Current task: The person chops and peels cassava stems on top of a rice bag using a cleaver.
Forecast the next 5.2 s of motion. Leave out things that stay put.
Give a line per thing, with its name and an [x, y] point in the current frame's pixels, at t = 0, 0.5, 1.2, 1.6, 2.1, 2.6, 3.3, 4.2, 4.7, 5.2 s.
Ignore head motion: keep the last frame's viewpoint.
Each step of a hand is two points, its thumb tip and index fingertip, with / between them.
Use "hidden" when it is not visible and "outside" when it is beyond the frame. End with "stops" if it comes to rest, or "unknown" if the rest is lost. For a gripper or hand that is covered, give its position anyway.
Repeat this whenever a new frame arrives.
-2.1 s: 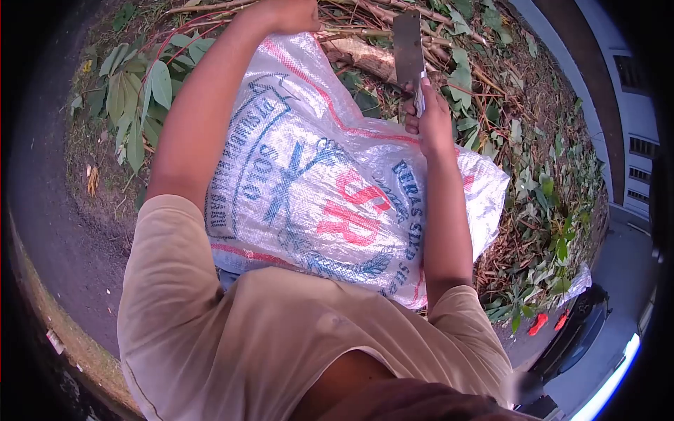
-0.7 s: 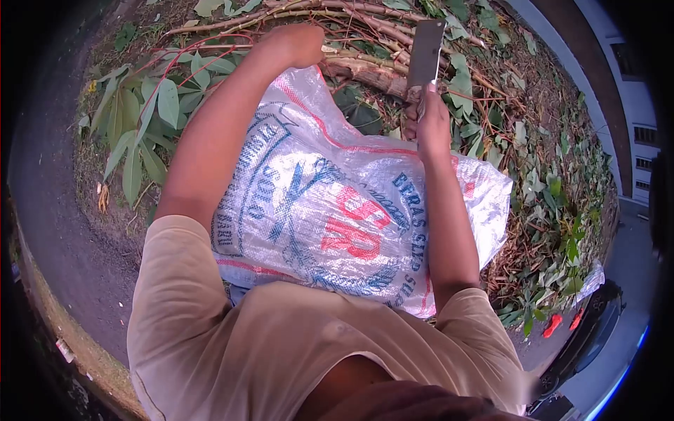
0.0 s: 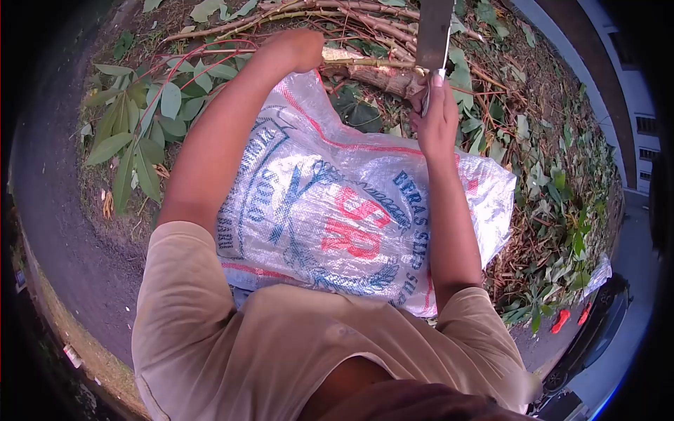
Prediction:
steel cleaver: [434, 40] [394, 72] [404, 70] [380, 66] [477, 35] [429, 47] [427, 43] [393, 74] [403, 78] [477, 47]
leafy cassava stem: [195, 76] [195, 73] [193, 76] [200, 74] [207, 81] [215, 78] [214, 78] [287, 71] [324, 72] [216, 78]
left hand: [318, 56]/[304, 55] [319, 49]/[305, 49] [320, 53]/[305, 53] [322, 59]/[308, 58] [342, 64]/[330, 58] [349, 67]/[335, 62] [348, 66]/[335, 63] [320, 61]/[314, 55] [331, 75]/[318, 69] [336, 67]/[331, 64]
right hand: [434, 77]/[415, 87] [410, 92]/[395, 108] [425, 89]/[408, 102] [388, 92]/[391, 100] [461, 81]/[440, 73] [440, 79]/[417, 89] [430, 78]/[420, 87] [392, 81]/[378, 88] [404, 83]/[392, 93] [453, 81]/[433, 83]

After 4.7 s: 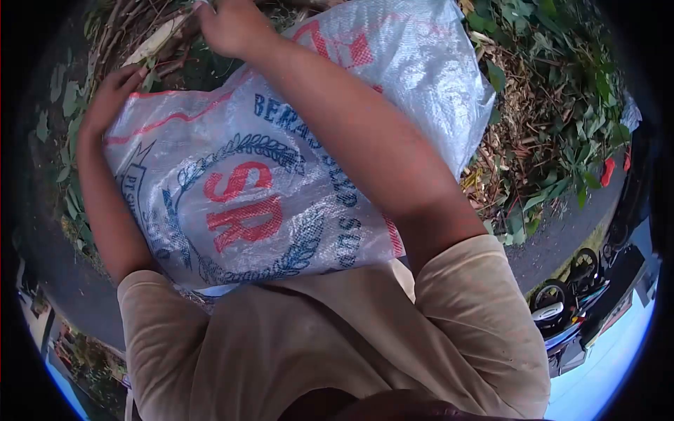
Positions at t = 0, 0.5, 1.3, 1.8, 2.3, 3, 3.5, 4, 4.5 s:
steel cleaver: [200, 4] hidden outside outside outside outside [168, 19] outside [140, 7]
leafy cassava stem: [142, 72] [90, 160] [90, 152] [79, 153] [89, 130] [88, 129] [85, 146] [88, 153] [83, 159]
left hand: [142, 73]/[141, 72] [142, 62]/[145, 58] [152, 64]/[151, 69] [130, 55]/[134, 55] [155, 57]/[159, 57] [148, 65]/[151, 64] [142, 71]/[142, 72] [143, 69]/[144, 71] [140, 74]/[141, 76]
right hand: [197, 10]/[211, 23] outside/[170, 1] [210, 7]/[234, 17] outside/[189, 14] [214, 10]/[237, 22] outside/[211, 6] [183, 24]/[216, 13] [208, 11]/[242, 14] [177, 12]/[201, 10]

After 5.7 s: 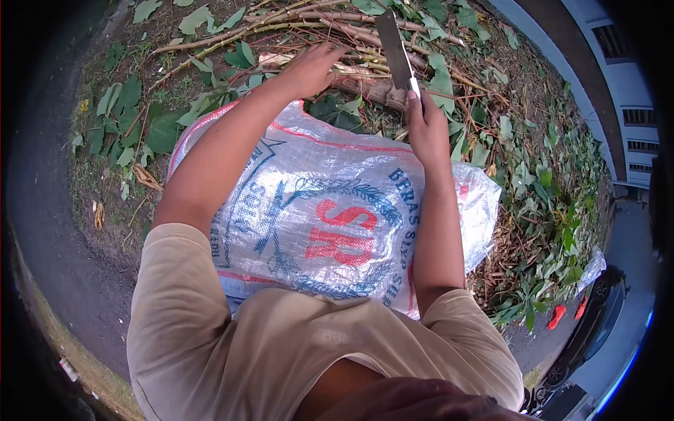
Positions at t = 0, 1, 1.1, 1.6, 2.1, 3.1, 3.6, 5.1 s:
steel cleaver: [396, 55] [390, 65] [407, 57] [378, 80] [370, 79] [387, 61] [372, 72] [368, 74]
leafy cassava stem: [290, 63] [250, 57] [250, 56] [245, 68] [262, 69] [273, 73] [297, 73] [321, 76]
left hand: [334, 71]/[342, 52] [301, 72]/[305, 69] [307, 70]/[311, 66] [307, 75]/[300, 67] [332, 78]/[329, 59] [323, 77]/[322, 73] [309, 75]/[306, 70] [321, 85]/[320, 56]
right hand: [412, 96]/[410, 99] [397, 101]/[400, 109] [407, 90]/[406, 99] [386, 109]/[394, 112] [378, 109]/[387, 112] [386, 98]/[393, 98] [380, 102]/[388, 106] [376, 105]/[382, 104]

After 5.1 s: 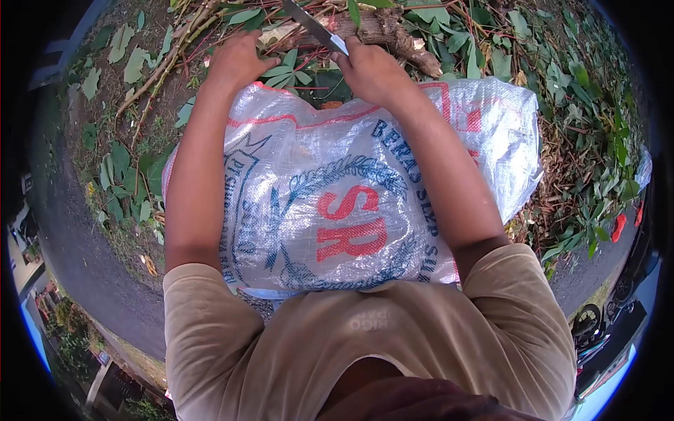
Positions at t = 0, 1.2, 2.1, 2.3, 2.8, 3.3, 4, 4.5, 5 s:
steel cleaver: [312, 24] [314, 24] [325, 16] [327, 8] outside [316, 23] [316, 19] [315, 20] [320, 21]
leafy cassava stem: [269, 51] [273, 53] [260, 48] [247, 42] [241, 35] [242, 48] [74, 113] [116, 254] [180, 309]
left hand: [273, 59]/[256, 31] [280, 49]/[251, 29] [251, 45]/[245, 41] [236, 39]/[232, 39] [234, 51]/[235, 46] [233, 50]/[227, 49] [67, 113]/[72, 105] [107, 248]/[110, 240] [172, 315]/[177, 313]
right hand: [338, 55]/[349, 49] [342, 58]/[352, 52] [343, 41]/[348, 47] [348, 29]/[342, 40] [346, 18]/[353, 14] [339, 50]/[352, 52] [340, 40]/[342, 47] [342, 44]/[346, 48] [342, 45]/[352, 50]

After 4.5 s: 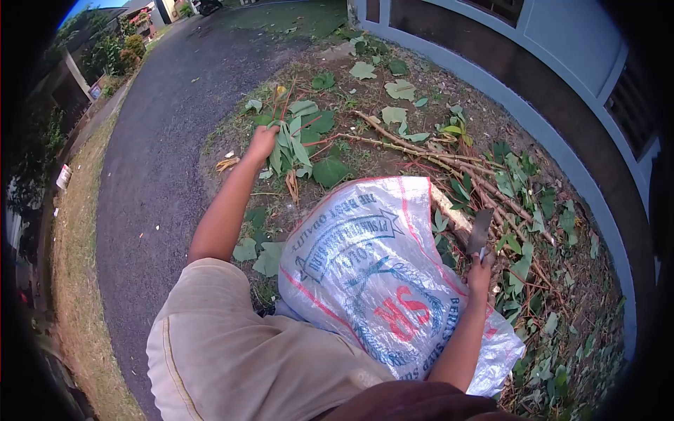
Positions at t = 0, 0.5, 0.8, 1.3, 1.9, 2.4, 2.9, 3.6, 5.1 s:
steel cleaver: [480, 233] [479, 235] [480, 233] [478, 221] [544, 252] [536, 252] [535, 249] [528, 246] [485, 233]
leafy cassava stem: [285, 141] [202, 203] [210, 221] [243, 241] stops
left hand: [278, 127]/[283, 130] [194, 194]/[194, 199] [210, 213]/[196, 203] [312, 151]/[313, 141] [497, 204]/[500, 197] [433, 214]/[424, 196] [420, 209]/[418, 205] [419, 201]/[419, 196] [431, 148]/[428, 139]
right hand: [477, 254]/[473, 258] [473, 255]/[472, 261] [478, 248]/[476, 251] [471, 241]/[466, 245] [532, 259]/[526, 258] [528, 262]/[525, 258] [527, 258]/[524, 257] [520, 255]/[516, 256] [479, 251]/[477, 256]

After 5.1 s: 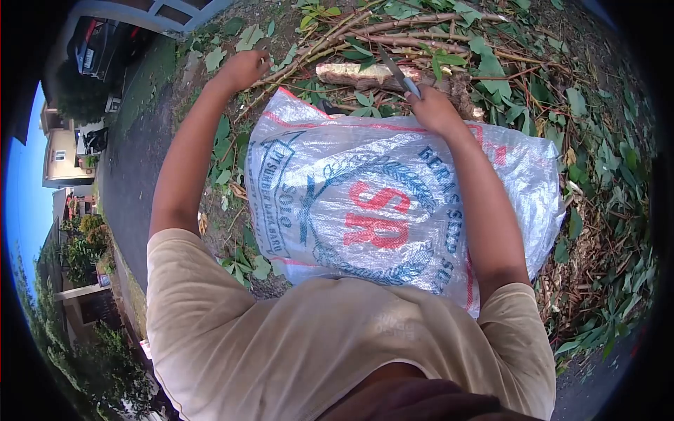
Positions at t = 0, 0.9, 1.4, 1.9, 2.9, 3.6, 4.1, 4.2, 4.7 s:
steel cleaver: [397, 72] [406, 74] [407, 65] [413, 64] [438, 38] [459, 40] [460, 38] [465, 37] [457, 38]
thin reddish leaf stalk: hidden [349, 101] [357, 68] [90, 48] [362, 65] [377, 71] stops
left hand: [271, 65]/[266, 60] [328, 82]/[320, 82] [294, 72]/[273, 76] [59, 107]/[62, 113] [322, 86]/[323, 72] [320, 82]/[318, 74] [346, 83]/[325, 66] [341, 79]/[322, 70] [324, 76]/[317, 83]
right hand: [408, 93]/[417, 97] [414, 96]/[423, 98] [420, 92]/[427, 95] [422, 82]/[426, 87] [448, 57]/[447, 69] [462, 61]/[455, 67] stops

